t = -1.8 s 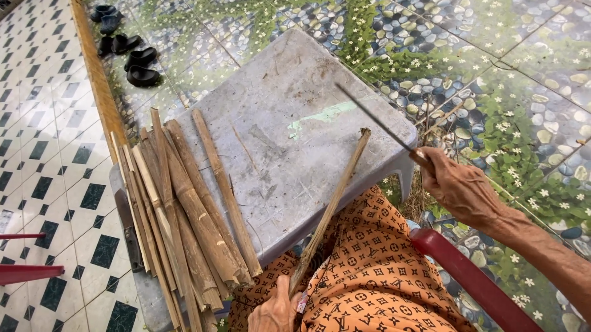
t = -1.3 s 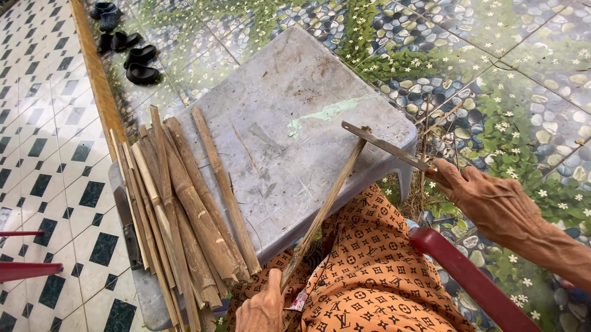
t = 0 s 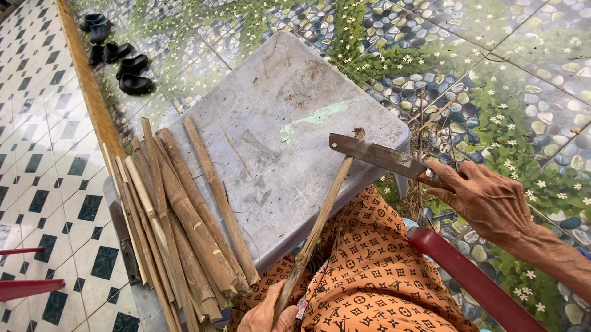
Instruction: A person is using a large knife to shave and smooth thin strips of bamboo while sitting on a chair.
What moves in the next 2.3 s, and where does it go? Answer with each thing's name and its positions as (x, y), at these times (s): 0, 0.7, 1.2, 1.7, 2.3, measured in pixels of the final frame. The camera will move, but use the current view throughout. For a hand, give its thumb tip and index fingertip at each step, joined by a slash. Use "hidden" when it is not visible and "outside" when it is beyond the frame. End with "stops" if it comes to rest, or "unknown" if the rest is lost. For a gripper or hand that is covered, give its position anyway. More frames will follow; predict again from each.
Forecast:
large knife with wooden handle: (406, 166) (425, 167) (423, 143) (310, 140) (331, 141)
long split bamboo strip with a node: (301, 263) (304, 269) (298, 280) (282, 296) (280, 294)
left hand: (300, 304)/(288, 277) (310, 308)/(293, 285) (311, 322)/(290, 298) (292, 324)/(273, 323) (282, 314)/(273, 311)
right hand: (435, 193)/(430, 160) (453, 179)/(433, 193) (433, 154)/(427, 140) (344, 146)/(339, 128) (371, 136)/(366, 138)

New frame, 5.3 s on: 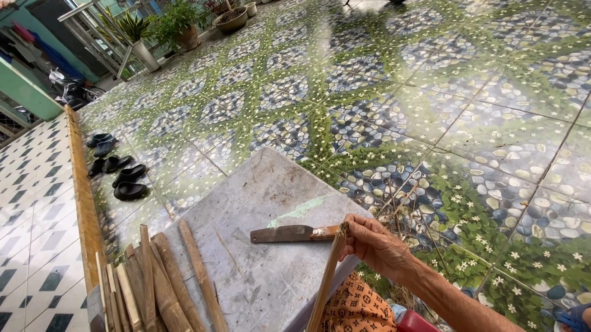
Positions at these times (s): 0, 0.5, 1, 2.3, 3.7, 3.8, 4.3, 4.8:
large knife with wooden handle: (307, 233) (304, 232) (346, 214) (370, 243) (362, 243) (349, 238) (373, 244) (394, 215)
long split bamboo strip with a node: (320, 300) outside outside outside outside outside outside outside
right hand: (348, 226)/(346, 231) (321, 236)/(320, 222) (368, 231)/(363, 218) (408, 260)/(409, 251) (393, 264)/(398, 258) (378, 257)/(385, 255) (400, 264)/(406, 273) (413, 231)/(417, 239)

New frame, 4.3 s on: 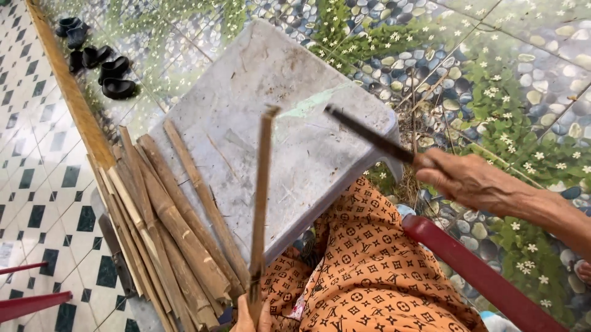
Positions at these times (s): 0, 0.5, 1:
large knife with wooden handle: (395, 150) (431, 113) (380, 158)
long split bamboo strip with a node: (256, 281) (282, 274) (295, 263)
left hand: (270, 304)/(261, 293) (289, 299)/(288, 295) (299, 290)/(303, 289)
right hand: (426, 173)/(430, 184) (452, 134)/(453, 144) (413, 185)/(416, 179)

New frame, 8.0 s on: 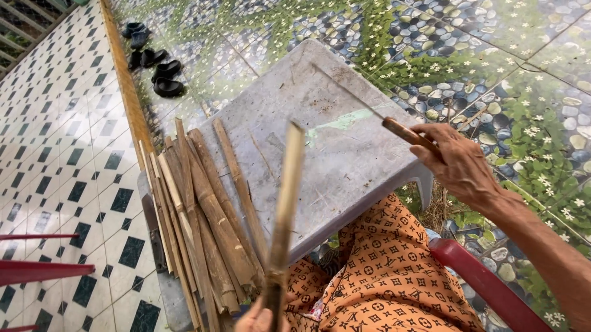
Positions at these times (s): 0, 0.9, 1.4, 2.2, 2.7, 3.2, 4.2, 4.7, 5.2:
large knife with wooden handle: (377, 114) (387, 111) (371, 131) (376, 130) (377, 125) (328, 146) (413, 44) (535, 12) (583, 35)
long split bamboo strip with a node: (275, 277) (105, 211) (240, 130) (334, 161) (346, 169) stops
thin bamboo sliver: hidden hidden hidden hidden hidden hidden hidden (463, 43) (519, 44)
left hand: (264, 306)/(279, 290) (116, 208)/(132, 186) (261, 144)/(261, 131) (328, 187)/(330, 177) (326, 199)/(327, 175) (336, 200)/(330, 180) (340, 193)/(340, 171) (336, 195)/(345, 171) (333, 195)/(343, 173)
right hand: (417, 152)/(414, 140) (412, 153)/(408, 139) (398, 164)/(392, 166) (401, 164)/(396, 162) (398, 162)/(402, 153) (363, 159)/(361, 149) (392, 95)/(396, 94) (503, 5)/(511, 4) outside/(567, 12)

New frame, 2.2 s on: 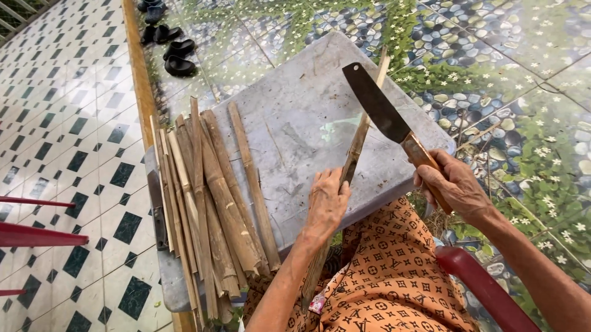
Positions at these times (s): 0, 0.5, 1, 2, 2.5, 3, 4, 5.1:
large knife with wooden handle: (400, 132) (402, 126) (347, 142) (452, 48) (583, 28) outside (488, 129) (439, 171)
long split bamboo strip with a node: (352, 159) (364, 168) (364, 169) (370, 166) (370, 166) (369, 168) (370, 185) (387, 167)
thin bamboo sliver: hidden hidden hidden hidden (500, 53) (555, 61) hidden hidden
left hand: (343, 184)/(345, 174) (340, 196)/(343, 172) (350, 198)/(346, 177) (355, 192)/(358, 169) (351, 193)/(364, 170) (347, 193)/(362, 171) (324, 251)/(337, 226) (351, 231)/(355, 203)
right hand: (423, 168)/(417, 166) (419, 166)/(423, 158) (382, 160)/(381, 150) (423, 98)/(426, 98) (550, 18)/(558, 17) outside (496, 144)/(493, 137) (452, 180)/(445, 188)

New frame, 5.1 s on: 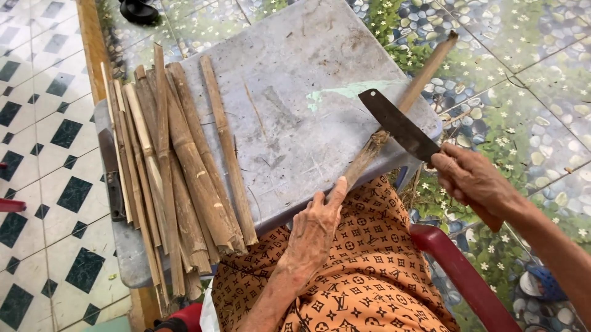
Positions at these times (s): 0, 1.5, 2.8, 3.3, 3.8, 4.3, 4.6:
large knife with wooden handle: (425, 149) (410, 163) (464, 106) (432, 144) (445, 115) (462, 110) (448, 129)
long split bamboo strip with a node: (377, 141) (369, 155) (366, 170) (365, 170) (362, 166) stops
left hand: (333, 206)/(340, 177) (329, 208)/(339, 178) (311, 243)/(324, 210) (313, 238)/(323, 210) (318, 242)/(322, 202) (317, 235)/(317, 203) (319, 235)/(320, 201)
right hand: (438, 159)/(429, 167) (428, 168)/(429, 185) (470, 111)/(467, 125) (450, 151)/(438, 157) (458, 127)/(448, 131) (465, 117)/(463, 131) (458, 138)/(456, 150)

